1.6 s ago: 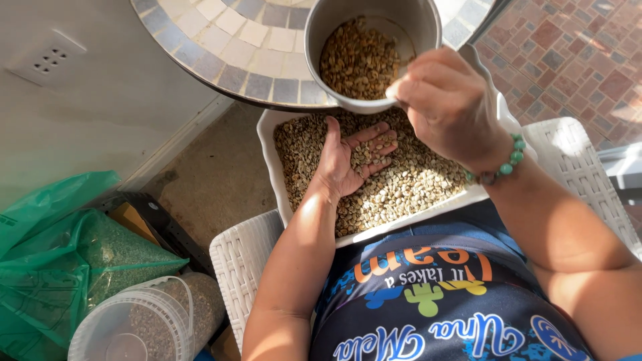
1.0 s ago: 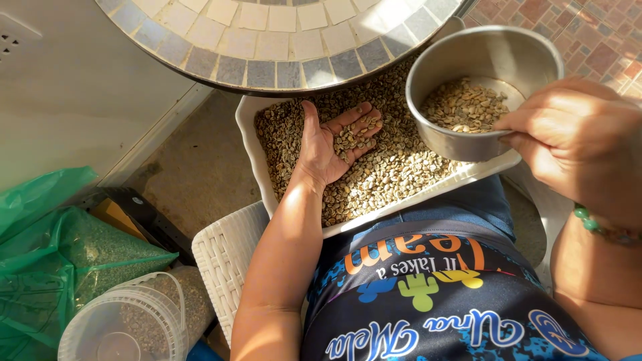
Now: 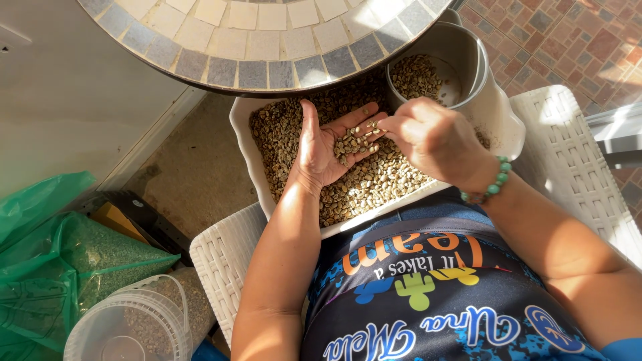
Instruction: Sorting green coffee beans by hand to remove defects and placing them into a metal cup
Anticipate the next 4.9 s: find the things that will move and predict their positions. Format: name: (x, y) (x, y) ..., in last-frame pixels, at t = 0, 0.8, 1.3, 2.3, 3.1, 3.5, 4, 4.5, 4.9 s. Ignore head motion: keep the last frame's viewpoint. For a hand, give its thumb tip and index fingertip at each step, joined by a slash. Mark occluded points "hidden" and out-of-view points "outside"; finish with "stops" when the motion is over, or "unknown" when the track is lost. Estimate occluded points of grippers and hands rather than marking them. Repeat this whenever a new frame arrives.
left hand: (298, 102)/(373, 106) (329, 94)/(336, 104) (322, 100)/(335, 116) (319, 103)/(357, 119) (318, 105)/(356, 122) (325, 102)/(362, 121) (322, 104)/(364, 123) (322, 101)/(361, 123) (322, 101)/(358, 122)
right hand: (391, 133)/(390, 128) (400, 173)/(412, 164) (404, 174)/(411, 164) (397, 140)/(388, 146) (377, 136)/(379, 140) (369, 145)/(376, 146) (386, 122)/(390, 128) (446, 67)/(442, 70) (433, 84)/(429, 92)

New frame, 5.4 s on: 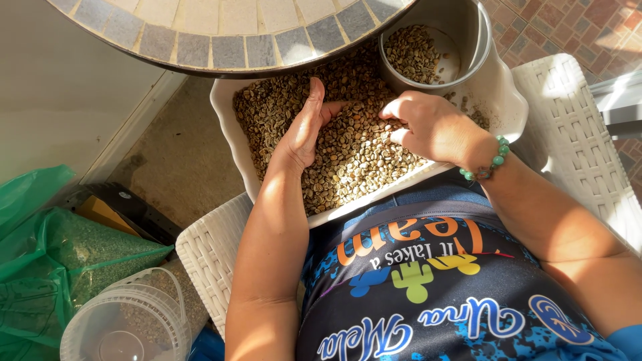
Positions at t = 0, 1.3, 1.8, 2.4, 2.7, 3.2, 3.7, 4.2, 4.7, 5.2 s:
left hand: (313, 80)/(362, 104) (313, 87)/(349, 103) (311, 83)/(351, 102) (315, 85)/(359, 106) (308, 88)/(355, 104) (315, 87)/(361, 107) (315, 80)/(358, 112) (314, 81)/(360, 107) (312, 82)/(321, 82) (314, 81)/(346, 104)
right hand: (402, 124)/(395, 121) (392, 132)/(380, 125) (377, 150)/(371, 132) (381, 151)/(373, 145) (384, 150)/(382, 150) (359, 153)/(349, 154) (335, 149)/(336, 146) (354, 123)/(348, 125) (439, 40)/(428, 39) (382, 181)/(371, 187)

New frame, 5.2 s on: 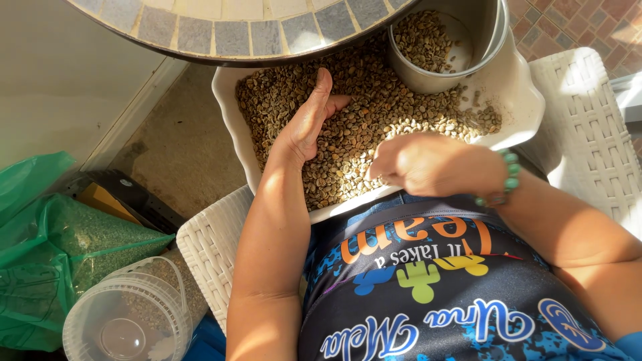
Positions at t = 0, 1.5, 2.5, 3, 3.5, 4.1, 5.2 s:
left hand: (321, 73)/(353, 97) (318, 78)/(330, 76) (320, 90)/(341, 82) (322, 79)/(337, 80) (324, 76)/(333, 81) stops
right hand: (388, 178)/(377, 184) (386, 173)/(363, 170) (353, 134)/(357, 129) (387, 89)/(391, 96) (401, 105)/(393, 93) (406, 128)/(396, 134) (397, 127)/(391, 131)

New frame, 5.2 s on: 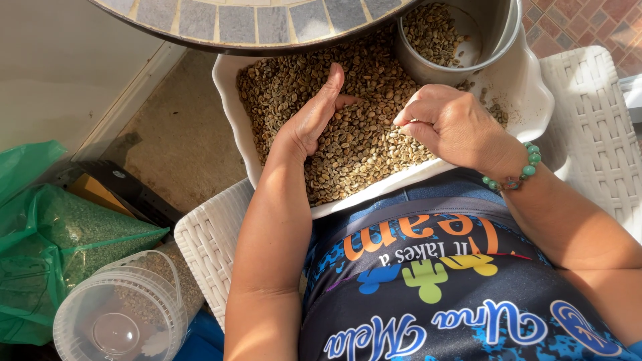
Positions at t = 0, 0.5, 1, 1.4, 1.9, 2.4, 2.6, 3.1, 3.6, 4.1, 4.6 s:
left hand: (335, 71)/(338, 69) (337, 71)/(341, 72) (339, 71)/(342, 73) (341, 71)/(344, 74) (340, 72)/(347, 76) (341, 72)/(351, 78) (341, 72)/(346, 73) (342, 70)/(364, 102) (342, 72)/(351, 79) stops
right hand: (405, 122)/(399, 126) (404, 128)/(387, 128) (407, 131)/(393, 133) (393, 144)/(386, 137) (394, 145)/(385, 143) (401, 133)/(390, 137) (402, 145)/(388, 141) (399, 143)/(393, 145) (390, 127)/(399, 136) (474, 28)/(457, 25) (377, 165)/(366, 163)

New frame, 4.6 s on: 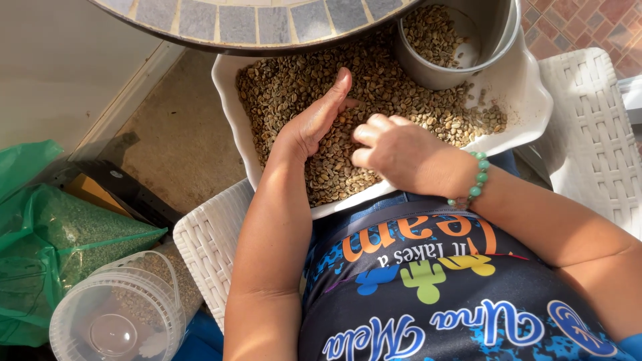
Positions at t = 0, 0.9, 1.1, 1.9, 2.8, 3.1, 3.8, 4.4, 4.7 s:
left hand: (342, 74)/(350, 77) (346, 74)/(347, 75) (345, 75)/(349, 76) (342, 74)/(358, 96) (336, 69)/(374, 114) (327, 73)/(372, 114) (335, 66)/(381, 108) (341, 66)/(384, 108) (343, 67)/(382, 120)
right hand: (377, 166)/(366, 164) (414, 128)/(404, 128) (412, 130)/(395, 125) (391, 138)/(381, 125) (367, 158)/(365, 138) (391, 136)/(394, 132) (391, 129)/(392, 121) (368, 132)/(362, 124) (362, 146)/(353, 133)

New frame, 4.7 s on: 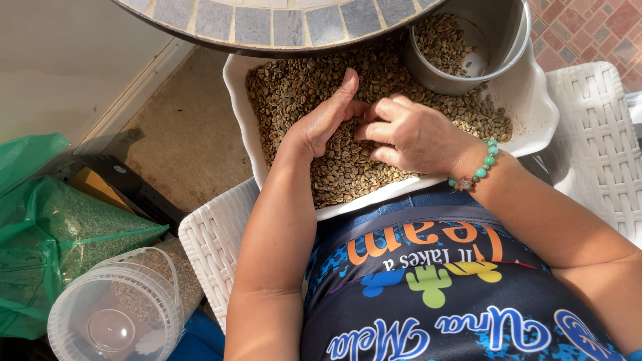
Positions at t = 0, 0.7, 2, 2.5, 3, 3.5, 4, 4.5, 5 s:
left hand: (354, 71)/(389, 125) (352, 71)/(392, 116) (342, 77)/(319, 77) (349, 87)/(333, 95) (372, 95)/(346, 96) (353, 66)/(343, 82) (342, 64)/(346, 76) (344, 65)/(357, 78) (345, 64)/(371, 79)
right hand: (368, 149)/(359, 136) (363, 167)/(354, 164) (337, 182)/(320, 169) (362, 156)/(357, 157) (375, 120)/(365, 123) (377, 123)/(371, 119) (390, 121)/(379, 115) (384, 119)/(373, 112) (380, 120)/(368, 111)

